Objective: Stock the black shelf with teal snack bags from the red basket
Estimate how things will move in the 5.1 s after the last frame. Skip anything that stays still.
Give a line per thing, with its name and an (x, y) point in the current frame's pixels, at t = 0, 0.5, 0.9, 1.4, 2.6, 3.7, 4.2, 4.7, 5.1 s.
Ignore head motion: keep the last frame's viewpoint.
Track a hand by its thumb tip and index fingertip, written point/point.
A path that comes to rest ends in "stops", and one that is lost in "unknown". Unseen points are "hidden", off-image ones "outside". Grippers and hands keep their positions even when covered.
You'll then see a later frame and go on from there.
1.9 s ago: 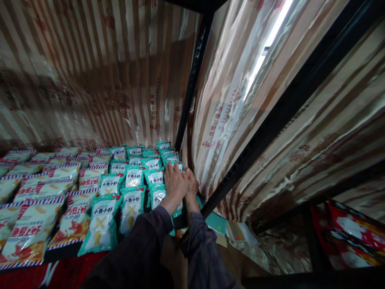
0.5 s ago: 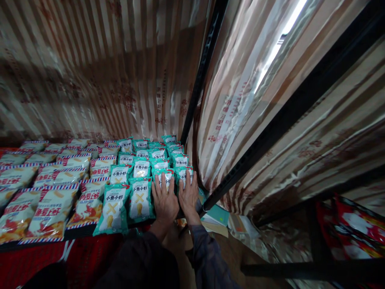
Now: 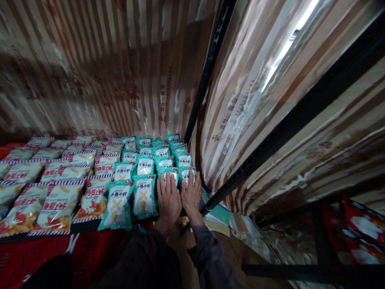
teal snack bag: (144, 197) (144, 197) (144, 197) (144, 197) (144, 188) (144, 182) stops
teal snack bag: (188, 180) (188, 181) (188, 183) (186, 192) (186, 192) (186, 192) (186, 192) (191, 187) (190, 183)
left hand: (176, 190)/(174, 176) (176, 190)/(174, 177) (177, 193)/(175, 178) (165, 210)/(165, 193) (150, 215)/(149, 196) (153, 205)/(149, 187) (157, 214)/(163, 197) (171, 211)/(176, 196) (172, 207)/(177, 192)
right hand: (186, 182)/(192, 172) (185, 181)/(192, 172) (185, 186)/(195, 176) (188, 195)/(195, 183) (149, 194)/(150, 184) (146, 185)/(149, 173) (181, 197)/(187, 183) (189, 193)/(195, 182) (190, 189)/(193, 177)

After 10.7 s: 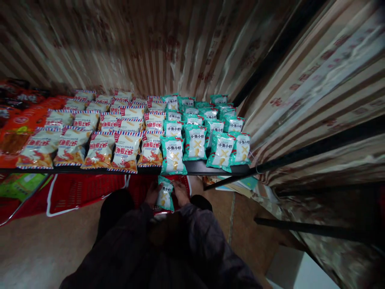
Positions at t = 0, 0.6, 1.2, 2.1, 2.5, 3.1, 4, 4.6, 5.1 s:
teal snack bag: (165, 195) (170, 219) (179, 216) (171, 187) (176, 189) (179, 174) (184, 174) (185, 176) (192, 172)
right hand: (172, 180)/(172, 187) (180, 196)/(177, 194) (191, 186)/(186, 179) (191, 190)/(182, 176) (187, 197)/(179, 182) (188, 200)/(187, 179) (186, 202)/(193, 173) (189, 201)/(194, 173) (193, 197)/(200, 170)

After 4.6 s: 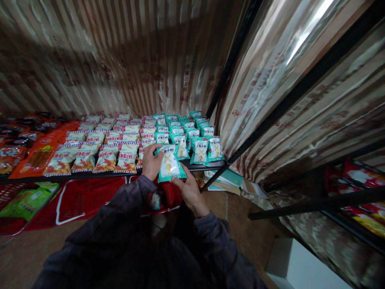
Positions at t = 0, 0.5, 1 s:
left hand: (163, 151)/(163, 147) (170, 151)/(168, 145) (161, 143)/(164, 144)
right hand: (172, 178)/(176, 163) (175, 176)/(178, 158) (175, 181)/(168, 163)

